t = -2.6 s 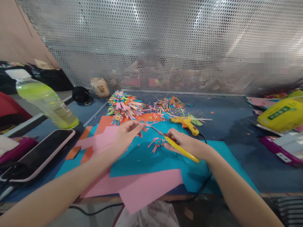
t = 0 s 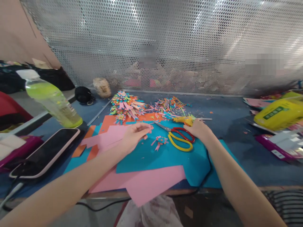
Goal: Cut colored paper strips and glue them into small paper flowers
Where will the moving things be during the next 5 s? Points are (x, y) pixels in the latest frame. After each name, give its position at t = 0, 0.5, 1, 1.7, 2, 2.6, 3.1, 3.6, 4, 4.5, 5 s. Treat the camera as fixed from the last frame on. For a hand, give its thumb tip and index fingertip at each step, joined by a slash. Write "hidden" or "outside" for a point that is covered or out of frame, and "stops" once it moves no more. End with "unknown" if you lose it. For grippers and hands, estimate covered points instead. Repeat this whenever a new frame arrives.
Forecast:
yellow hot glue gun: (187, 120) (193, 111) (179, 119) (196, 111) (203, 112) (219, 112) (201, 106) (179, 121) stops
right hand: (184, 126)/(194, 123) (193, 117)/(198, 111) (191, 121)/(188, 119) (198, 120)/(199, 117) (206, 120)/(209, 118) (218, 120)/(225, 118) (194, 115)/(202, 114) (179, 128)/(183, 123) (180, 127)/(184, 123) (179, 129)/(181, 126) (179, 129)/(181, 124)

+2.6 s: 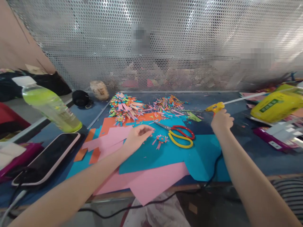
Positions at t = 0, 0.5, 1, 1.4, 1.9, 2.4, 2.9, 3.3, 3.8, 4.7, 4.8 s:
yellow hot glue gun: (216, 108) (199, 103) (179, 119) (180, 119) (179, 120) (178, 120) (184, 113) (190, 118) (193, 120) stops
small pink paper strip: (153, 129) (152, 127) (152, 128) (153, 128) (153, 127) (152, 127) (154, 128) (154, 128) (154, 129) (161, 140) (161, 140)
small pink and blue paper flower: (160, 140) (160, 140) (160, 140) (160, 140) (160, 140) (160, 140) (160, 140) (160, 140) (162, 140) (166, 138) (167, 138)
left hand: (153, 131)/(154, 130) (153, 130)/(153, 128) (153, 130)/(152, 129) (154, 130)/(152, 129) (153, 130)/(151, 129) (153, 130)/(151, 129) (154, 130)/(153, 129) (154, 130)/(153, 129) (155, 131)/(154, 129) (161, 140)/(162, 139) (162, 141)/(163, 140)
right hand: (216, 116)/(223, 113) (193, 112)/(200, 111) (179, 125)/(183, 121) (180, 125)/(184, 121) (179, 127)/(180, 124) (179, 127)/(180, 122) (183, 121)/(188, 117) (191, 118)/(200, 117) (163, 143)/(164, 136) (169, 139)/(168, 130) (169, 139)/(168, 130)

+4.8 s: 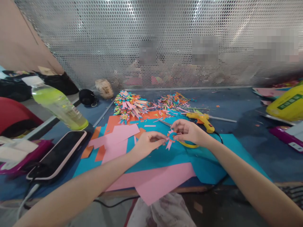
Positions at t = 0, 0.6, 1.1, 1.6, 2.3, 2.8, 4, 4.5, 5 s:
small pink paper strip: (166, 139) (167, 141) (166, 141) (166, 142) (166, 143) (167, 145) (167, 147) hidden hidden
left hand: (167, 140)/(168, 139) (167, 141)/(168, 141) (168, 142)/(168, 142) (168, 142)/(168, 142) (167, 140)/(169, 136) (167, 144)/(171, 131) (168, 145)/(169, 128) (169, 144)/(166, 126) (167, 137)/(162, 124)

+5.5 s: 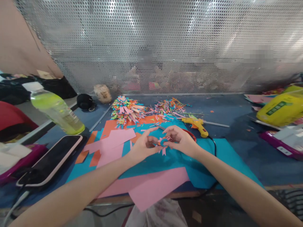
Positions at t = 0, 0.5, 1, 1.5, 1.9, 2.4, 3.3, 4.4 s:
right hand: (165, 145)/(165, 134) (165, 147)/(164, 137) (166, 144)/(166, 142) (166, 146)/(164, 141) (166, 144)/(168, 142) (166, 141)/(168, 141) (166, 143)/(168, 144) (166, 145)/(165, 135)

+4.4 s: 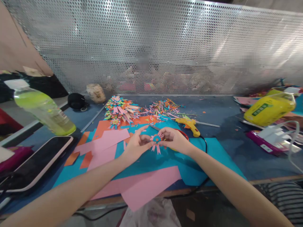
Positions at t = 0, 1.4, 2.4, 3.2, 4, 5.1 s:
left hand: (155, 142)/(149, 127) (155, 144)/(148, 124) (154, 144)/(148, 124) (152, 143)/(148, 128) (157, 149)/(154, 132) (158, 154)/(156, 132)
right hand: (160, 144)/(159, 135) (161, 141)/(162, 137) (167, 133)/(164, 129) (183, 123)/(188, 117) (158, 149)/(157, 153) (160, 154)/(159, 158)

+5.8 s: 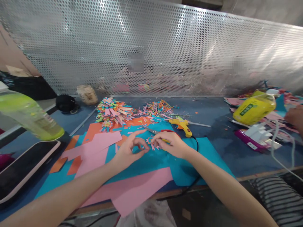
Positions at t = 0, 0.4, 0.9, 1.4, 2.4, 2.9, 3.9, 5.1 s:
small pink and blue paper flower: (153, 143) (151, 143) (151, 143) (151, 143) (150, 143) (152, 145) (148, 145) (147, 148)
left hand: (147, 149)/(146, 131) (147, 150)/(143, 131) (150, 153)/(147, 136) (146, 147)/(144, 135) (142, 143)/(143, 130) (145, 145)/(145, 134) (148, 147)/(145, 132) (147, 148)/(146, 135)
right hand: (158, 141)/(154, 145) (155, 146)/(148, 143) (152, 154)/(149, 158) (150, 147)/(149, 149) (153, 145)/(147, 134) (154, 140)/(146, 131) (152, 138)/(149, 130) (152, 144)/(151, 138)

